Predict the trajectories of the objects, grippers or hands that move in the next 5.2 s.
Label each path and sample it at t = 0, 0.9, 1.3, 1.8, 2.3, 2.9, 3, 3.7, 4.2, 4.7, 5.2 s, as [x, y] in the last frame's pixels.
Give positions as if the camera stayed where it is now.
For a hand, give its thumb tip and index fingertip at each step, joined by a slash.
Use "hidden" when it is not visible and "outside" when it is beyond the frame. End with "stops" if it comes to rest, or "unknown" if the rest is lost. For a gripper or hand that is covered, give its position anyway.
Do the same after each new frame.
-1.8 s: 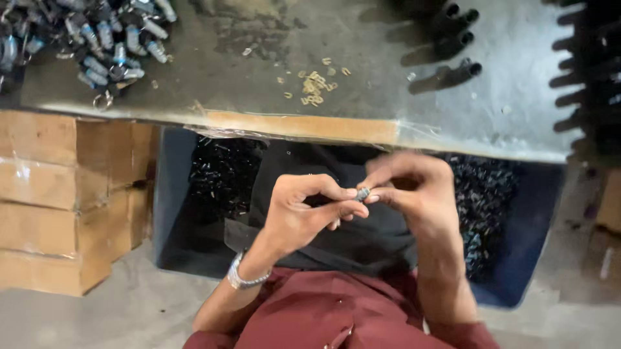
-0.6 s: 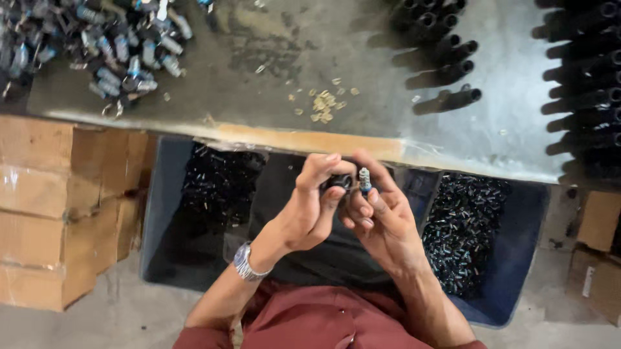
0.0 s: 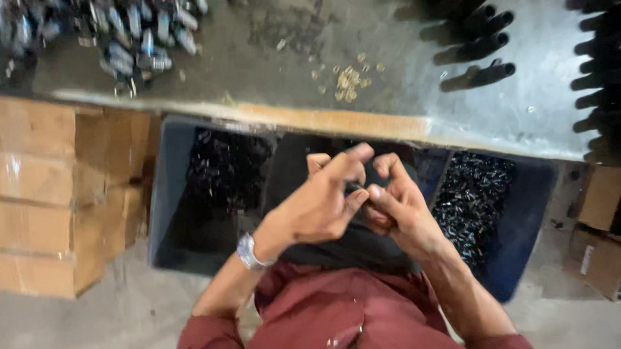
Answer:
silver and blue lock cylinder with keys: hidden [245, 32] [342, 162] [323, 167] [330, 170] [353, 176] [361, 177] [403, 166] [431, 147] [375, 154] [334, 206]
black tubular lock housing: hidden hidden hidden hidden hidden hidden hidden hidden outside [369, 150] hidden
left hand: [358, 199]/[369, 161] [258, 60]/[257, 46] [352, 168]/[352, 146] [328, 172]/[324, 143] [335, 175]/[332, 147] [355, 185]/[350, 160] [362, 187]/[358, 163] [382, 181]/[390, 158] outside [368, 157]/[387, 131] [313, 194]/[316, 164]
right hand: [367, 196]/[368, 181] [409, 144]/[412, 136] [536, 333]/[546, 321] outside/[567, 328] outside/[566, 327] [449, 223]/[481, 212] [399, 169]/[408, 165] [415, 155]/[404, 152] [433, 161]/[430, 133] [387, 160]/[383, 153] [364, 189]/[352, 176]

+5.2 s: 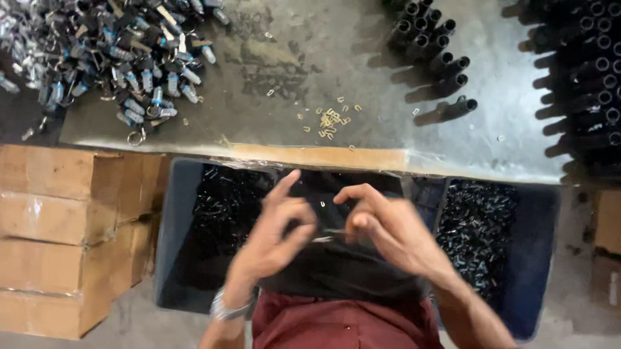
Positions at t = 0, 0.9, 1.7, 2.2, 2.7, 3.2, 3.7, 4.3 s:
silver and blue lock cylinder with keys: hidden [271, 144] [369, 208] [434, 180] [376, 201] hidden hidden hidden
black tubular lock housing: hidden hidden hidden [377, 35] [362, 194] hidden hidden hidden
left hand: [309, 224]/[310, 195] [276, 148]/[268, 138] [359, 218]/[359, 209] [392, 43]/[387, 23] [357, 204]/[372, 153] [237, 211]/[257, 196] [222, 38]/[224, 27] [343, 194]/[350, 195]
right hand: [355, 218]/[344, 206] [377, 184]/[379, 173] [373, 212]/[368, 175] [439, 183]/[429, 163] [381, 208]/[387, 202] [342, 163]/[344, 129] [386, 159]/[387, 151] [366, 197]/[372, 191]

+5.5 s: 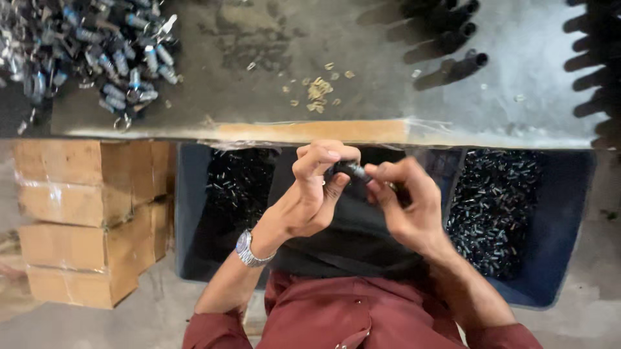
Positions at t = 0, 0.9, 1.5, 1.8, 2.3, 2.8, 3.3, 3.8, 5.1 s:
silver and blue lock cylinder with keys: hidden hidden [356, 167] [373, 178] [455, 159] [435, 132] [368, 172] hidden hidden
black tubular lock housing: hidden hidden hidden hidden outside outside [352, 162] hidden hidden
left hand: [343, 175]/[336, 160] outside [353, 180]/[346, 162] [355, 197]/[363, 176] outside outside [348, 174]/[353, 128] [244, 199]/[260, 189] [209, 101]/[193, 88]
right hand: [379, 179]/[382, 176] [379, 153]/[383, 144] [371, 168]/[376, 163] [381, 173]/[377, 163] [457, 158]/[449, 141] [438, 146]/[439, 107] [375, 179]/[378, 171] [335, 159]/[340, 123] [373, 166]/[372, 159]

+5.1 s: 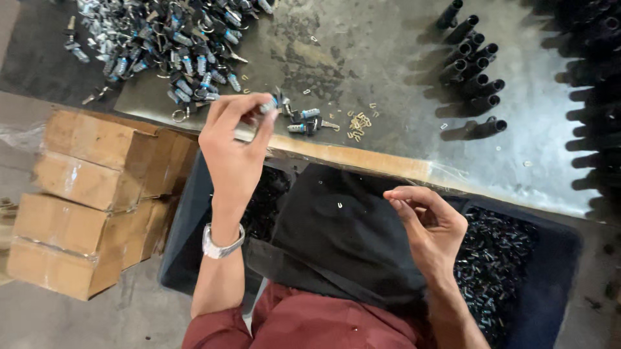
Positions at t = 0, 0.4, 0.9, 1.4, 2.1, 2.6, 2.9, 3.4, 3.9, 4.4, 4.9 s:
silver and blue lock cylinder with keys: [268, 105] [368, 191] [390, 204] [415, 218] [428, 197] hidden hidden hidden hidden hidden hidden
black tubular lock housing: hidden hidden hidden hidden [416, 185] [348, 230] hidden hidden hidden hidden hidden
silver and blue lock cylinder with keys: [301, 128] [301, 128] [301, 128] [301, 128] [301, 128] [301, 128] [301, 128] [323, 163] [382, 194] [399, 199] [475, 194]
left hand: [273, 115]/[264, 101] [360, 193]/[369, 187] [378, 203]/[388, 205] [399, 213]/[399, 215] [401, 187]/[436, 152] [343, 235]/[345, 193] [289, 159]/[291, 138] [326, 174]/[315, 159] [376, 202]/[371, 185] [383, 209]/[392, 195] [451, 82]/[448, 61]
right hand: [397, 201]/[397, 194] [383, 201]/[391, 195] [407, 207]/[412, 205] [417, 223]/[416, 211] [439, 207]/[434, 198] [360, 222]/[355, 217] [357, 176]/[365, 141] [410, 156]/[408, 144] [393, 209]/[400, 200] [403, 200]/[394, 191] [474, 203]/[467, 176]

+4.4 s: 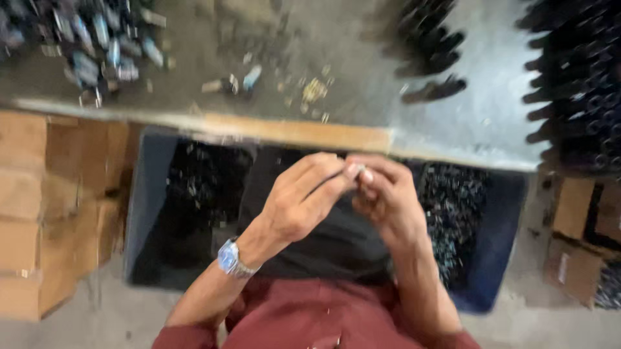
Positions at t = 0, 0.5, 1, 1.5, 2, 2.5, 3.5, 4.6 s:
silver and blue lock cylinder with keys: [360, 172] [435, 158] [376, 177] [286, 213] hidden hidden hidden hidden
black tubular lock housing: hidden [405, 23] [366, 169] hidden hidden hidden hidden hidden
silver and blue lock cylinder with keys: [250, 78] [250, 78] [250, 78] [250, 78] [271, 82] [345, 172] [449, 169] hidden
left hand: [343, 186]/[351, 170] [407, 33]/[402, 7] [357, 175]/[383, 140] [278, 203]/[284, 162] [272, 89]/[261, 66] [338, 180]/[334, 170] [415, 2]/outside [215, 176]/[227, 166]
right hand: [365, 171]/[355, 161] [435, 168]/[427, 139] [385, 186]/[386, 178] [328, 198]/[321, 182] [382, 163]/[385, 157] [357, 175]/[362, 165] [464, 165]/[447, 152] [305, 159]/[312, 113]

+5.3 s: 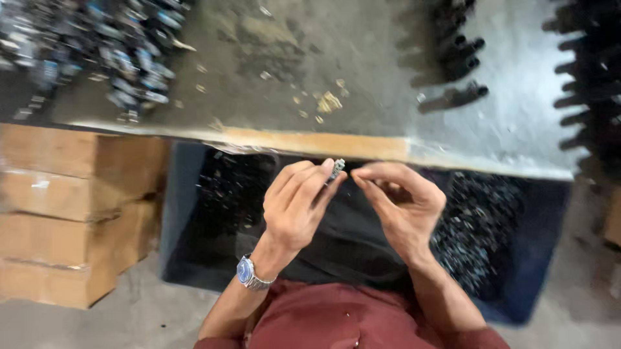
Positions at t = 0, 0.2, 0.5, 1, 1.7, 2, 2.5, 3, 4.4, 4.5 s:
silver and blue lock cylinder with keys: [336, 171] [353, 180] [367, 191] [449, 180] [371, 197] hidden hidden hidden hidden hidden
black tubular lock housing: hidden hidden hidden outside [359, 198] [321, 212] hidden hidden hidden hidden
silver and blue lock cylinder with keys: hidden hidden hidden hidden hidden hidden hidden [170, 62] [446, 170] [440, 169]
left hand: [336, 174]/[327, 159] [343, 191]/[340, 179] [351, 208]/[355, 190] outside [350, 202]/[361, 189] [324, 218]/[325, 196] [182, 87]/[178, 85] [171, 67]/[163, 52] [416, 196]/[447, 179] [404, 189]/[430, 177]
right hand: [365, 181]/[370, 171] [364, 184]/[367, 178] [370, 192]/[367, 178] [457, 180]/[445, 165] [368, 208]/[367, 202] [335, 223]/[335, 198] [382, 130]/[385, 129] [370, 169]/[372, 161] [445, 185]/[454, 179] [443, 181]/[455, 175]

